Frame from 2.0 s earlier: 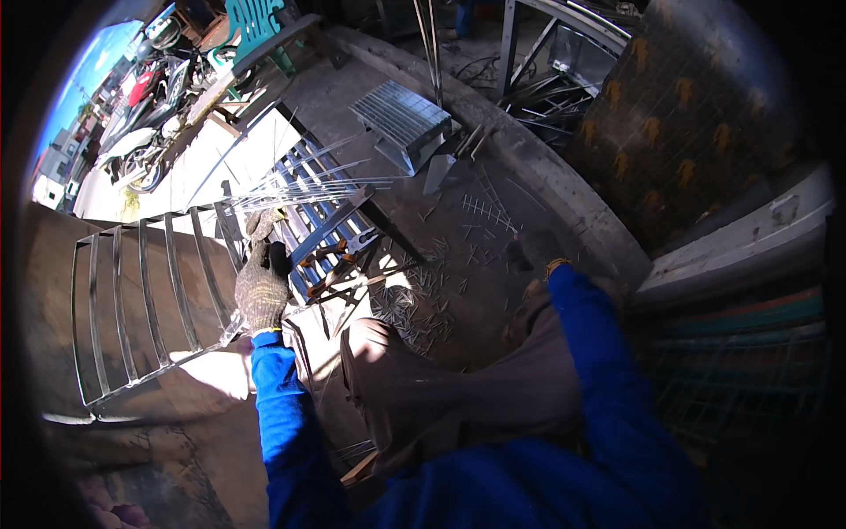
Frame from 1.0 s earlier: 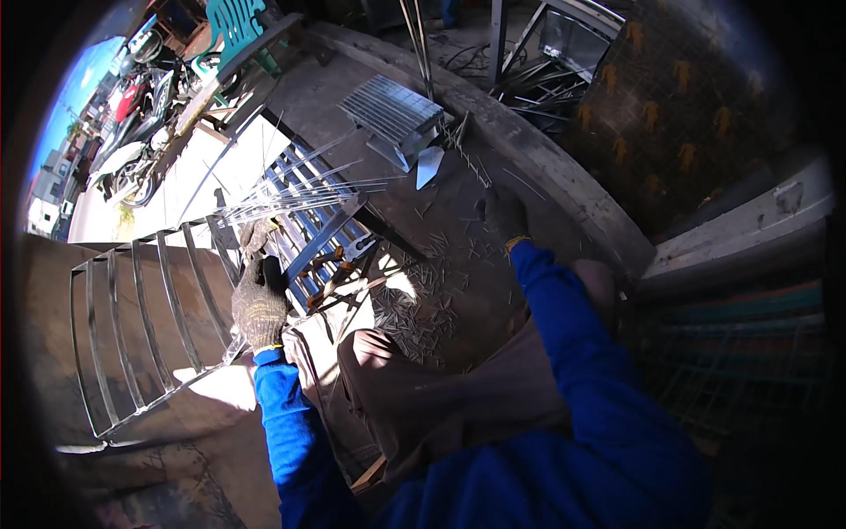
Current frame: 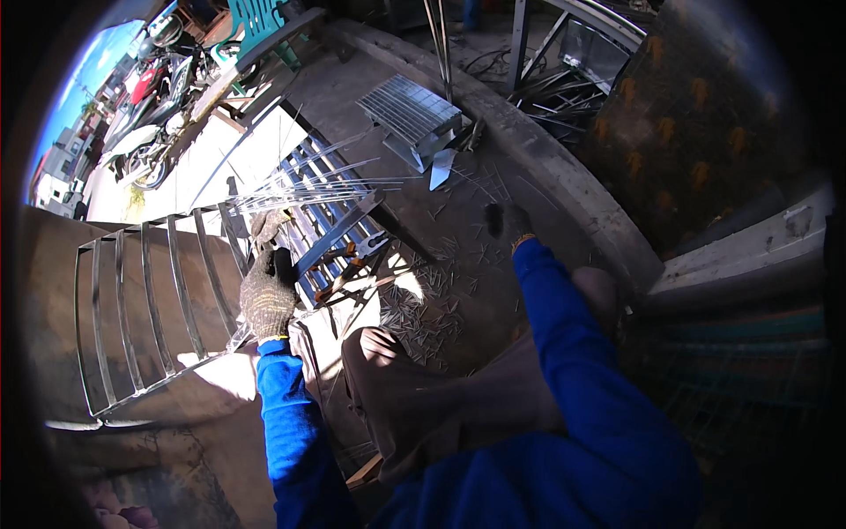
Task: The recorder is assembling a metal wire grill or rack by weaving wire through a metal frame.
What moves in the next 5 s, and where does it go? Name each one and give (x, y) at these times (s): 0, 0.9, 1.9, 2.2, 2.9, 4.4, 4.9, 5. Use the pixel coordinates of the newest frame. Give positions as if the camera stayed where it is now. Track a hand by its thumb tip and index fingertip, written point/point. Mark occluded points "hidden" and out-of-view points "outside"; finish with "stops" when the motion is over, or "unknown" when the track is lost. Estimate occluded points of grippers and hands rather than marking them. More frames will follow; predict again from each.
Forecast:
wire strip with short crosspieces: (476, 185) (533, 193) hidden hidden hidden (560, 129) (571, 183) (560, 196)
left hand: (293, 241)/(285, 247) (301, 231)/(293, 234) (318, 225)/(312, 238) (309, 247)/(303, 257) (313, 238)/(306, 251) (309, 230)/(300, 235) (327, 216)/(320, 226) (322, 219)/(316, 229)
right hand: (512, 200)/(501, 199) (552, 210)/(555, 208) (497, 162)/(503, 162) (486, 169)/(493, 170) (497, 140)/(498, 140) (580, 176)/(576, 180) (586, 218)/(584, 218) (571, 222)/(571, 220)

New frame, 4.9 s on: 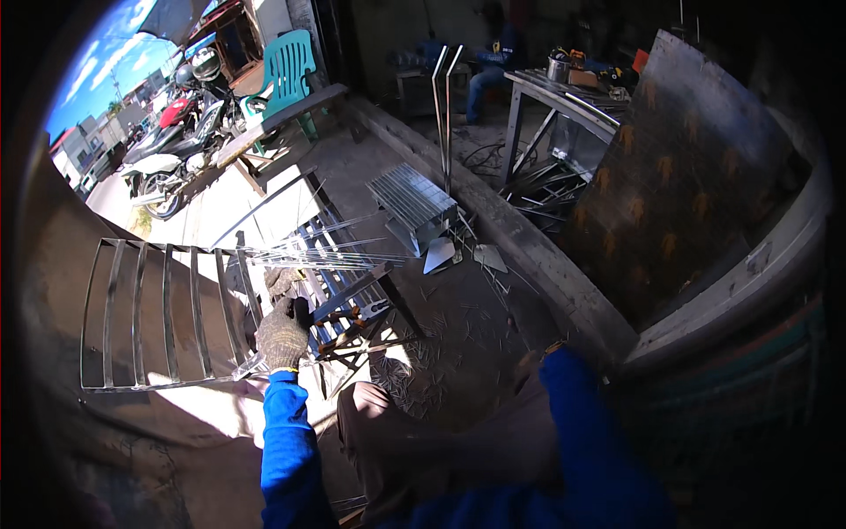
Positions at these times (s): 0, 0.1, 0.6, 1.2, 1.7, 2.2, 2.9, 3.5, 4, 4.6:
wire strip with short crosspieces: (494, 275) (486, 288) (468, 315) (476, 285) (474, 248) (471, 207) (535, 226) (515, 219) (469, 198) (449, 210)
orange and black pliers: (357, 313) (357, 313) (357, 313) (357, 313) (357, 313) (357, 313) (357, 313) (357, 313) (357, 313) (364, 352)
left hand: (301, 300)/(292, 309) (297, 301)/(288, 311) (294, 305)/(286, 314) (290, 305)/(282, 313) (296, 308)/(288, 314) (295, 303)/(285, 310) (294, 304)/(284, 304) (294, 302)/(283, 300) (359, 344)/(347, 324) (372, 364)/(363, 357)
right hand: (508, 301)/(507, 302) (497, 307)/(498, 306) (484, 301)/(485, 317) (510, 277)/(499, 294) (500, 301)/(493, 301) (495, 293)/(485, 274) (490, 293)/(484, 293) (495, 288)/(487, 283) (497, 280)/(492, 281) (487, 284)/(481, 286)

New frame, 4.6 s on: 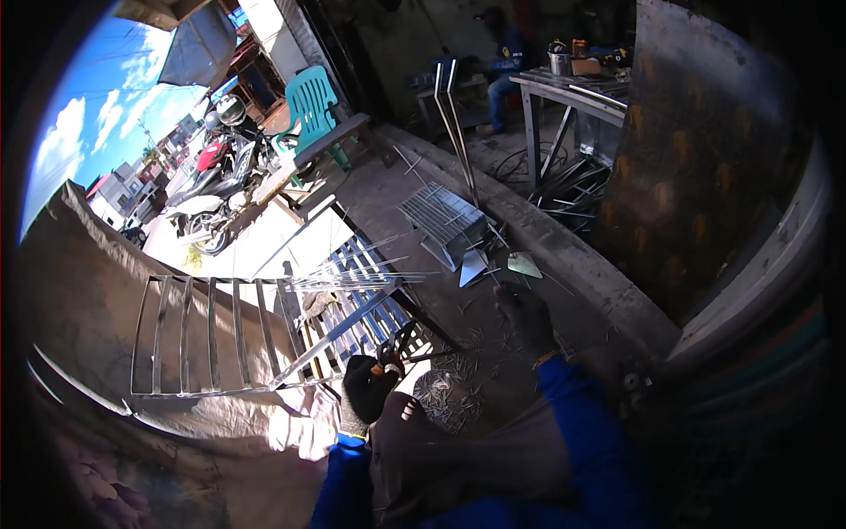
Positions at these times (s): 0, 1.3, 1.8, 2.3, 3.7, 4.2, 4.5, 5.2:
wire strip with short crosspieces: (456, 222) (470, 255) (520, 256) (512, 287) (490, 342) (472, 323) (471, 327) (476, 343)
orange and black pliers: (385, 362) (472, 312) (460, 312) (440, 392) (457, 396) (440, 362) (442, 363) (441, 373)
left hand: (393, 373)/(385, 367) (467, 326)/(476, 324) (461, 334)/(468, 314) (430, 377)/(450, 374) (448, 411)/(466, 406) (444, 387)/(456, 372) (444, 390)/(457, 375) (450, 393)/(451, 372)
right hand: (500, 290)/(497, 293) (490, 324)/(465, 326) (514, 298)/(500, 296) (502, 311)/(501, 296) (477, 334)/(485, 330) (469, 328)/(464, 318) (465, 336)/(461, 321) (457, 348)/(458, 338)

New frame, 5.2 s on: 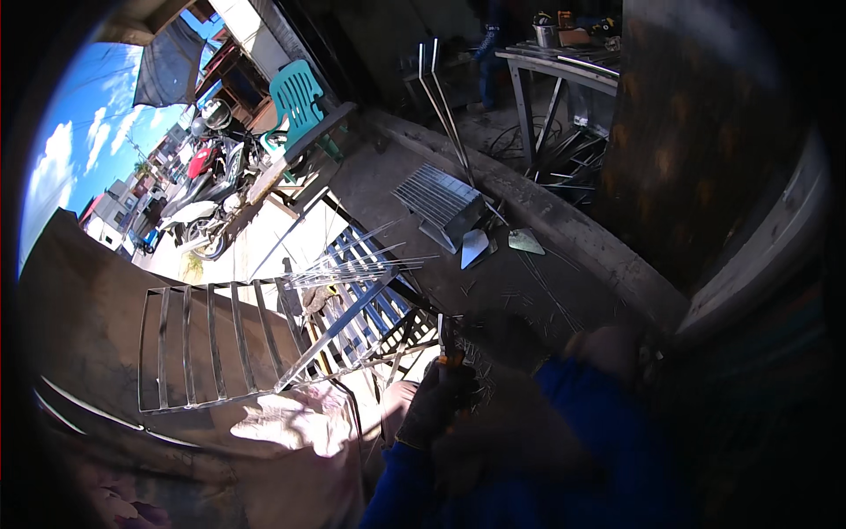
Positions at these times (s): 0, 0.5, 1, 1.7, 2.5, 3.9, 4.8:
wire strip with short crosspieces: (482, 325) (477, 328) (479, 342) (487, 344) (494, 345) (488, 337) (504, 330)
orange and black pliers: (448, 360) (443, 365) (447, 375) (460, 380) (460, 383) (460, 378) (468, 365)
left hand: (459, 379)/(459, 358) (459, 381)/(459, 366) (466, 385)/(469, 388) (467, 392)/(477, 388) (470, 396)/(474, 392) (471, 386)/(480, 388) (483, 377)/(477, 375)
right hand: (463, 332)/(464, 322) (462, 339)/(450, 320) (452, 350)/(445, 328) (450, 348)/(446, 342) (447, 352)/(449, 335) (453, 341)/(452, 335) (503, 300)/(468, 314)

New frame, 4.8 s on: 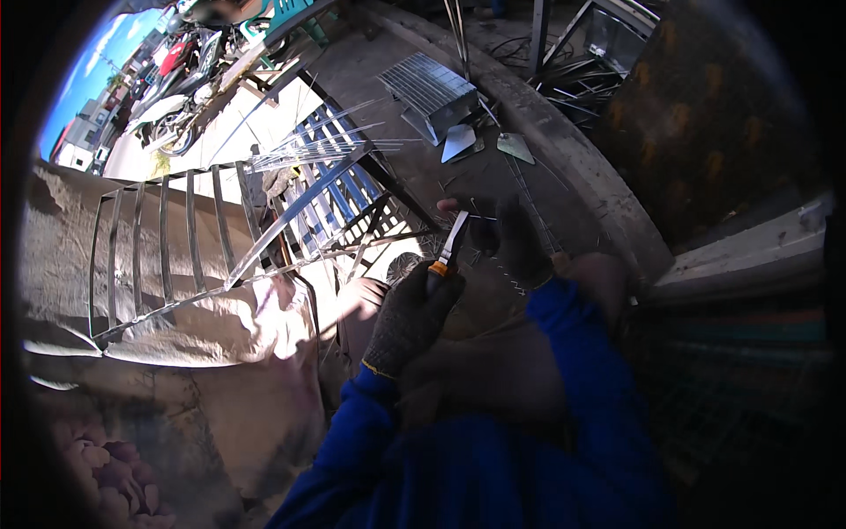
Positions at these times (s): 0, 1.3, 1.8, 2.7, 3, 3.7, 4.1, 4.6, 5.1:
wire strip with short crosspieces: (492, 231) (463, 241) (464, 236) (477, 224) (473, 220) (463, 233) (468, 238) (469, 230) (473, 232)
orange and black pliers: (440, 266) (431, 288) (409, 277) (422, 274) (424, 282) (414, 289) (424, 293) (417, 290) (424, 289)
left hand: (457, 283)/(449, 279) (455, 296)/(459, 302) (437, 283)/(436, 292) (439, 296)/(445, 295) (445, 307)/(452, 296) (437, 316)/(438, 307) (444, 302)/(449, 300) (441, 308)/(443, 304) (454, 315)/(449, 305)
right hand: (497, 194)/(448, 205) (455, 215)/(443, 197) (443, 229)/(441, 220) (439, 231)/(455, 231) (445, 223)/(460, 221) (432, 244)/(444, 240) (435, 241)/(459, 240) (435, 233)/(467, 244) (437, 239)/(464, 246)

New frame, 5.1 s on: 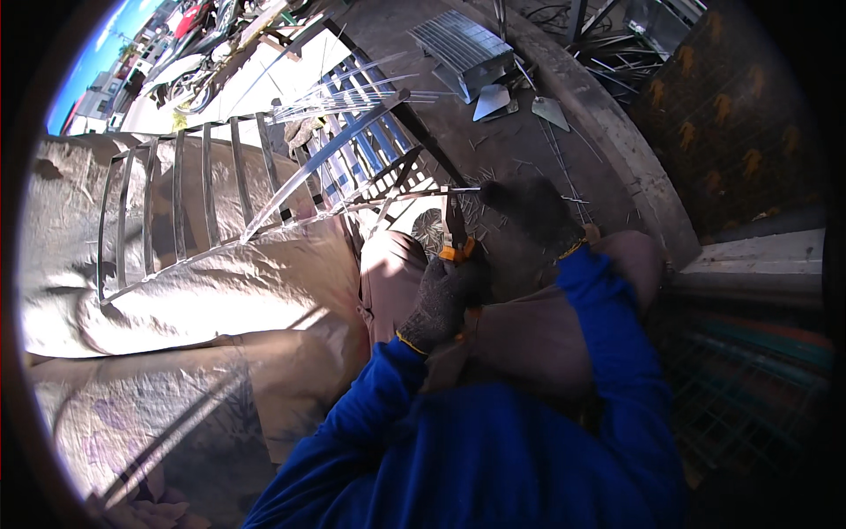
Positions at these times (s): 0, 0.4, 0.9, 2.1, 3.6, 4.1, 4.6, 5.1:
wire strip with short crosspieces: (513, 194) (525, 179) (516, 181) (522, 200) (554, 210) (531, 200) (524, 198) (520, 206)
orange and black pliers: (457, 250) (433, 238) (474, 240) (470, 238) (456, 244) (457, 240) (488, 249) (485, 250)
left hand: (487, 280)/(482, 268) (456, 253)/(465, 241) (487, 253)/(495, 250) (489, 250)/(494, 254) (467, 258)/(454, 242) (467, 253)/(487, 242) (500, 265)/(512, 253) (502, 271)/(506, 266)
right hand: (476, 198)/(500, 209) (517, 154)/(513, 193) (525, 144)/(502, 194) (499, 166)/(494, 203) (477, 210)/(505, 221) (517, 144)/(503, 163) (517, 152)/(485, 178) (489, 174)/(481, 177)

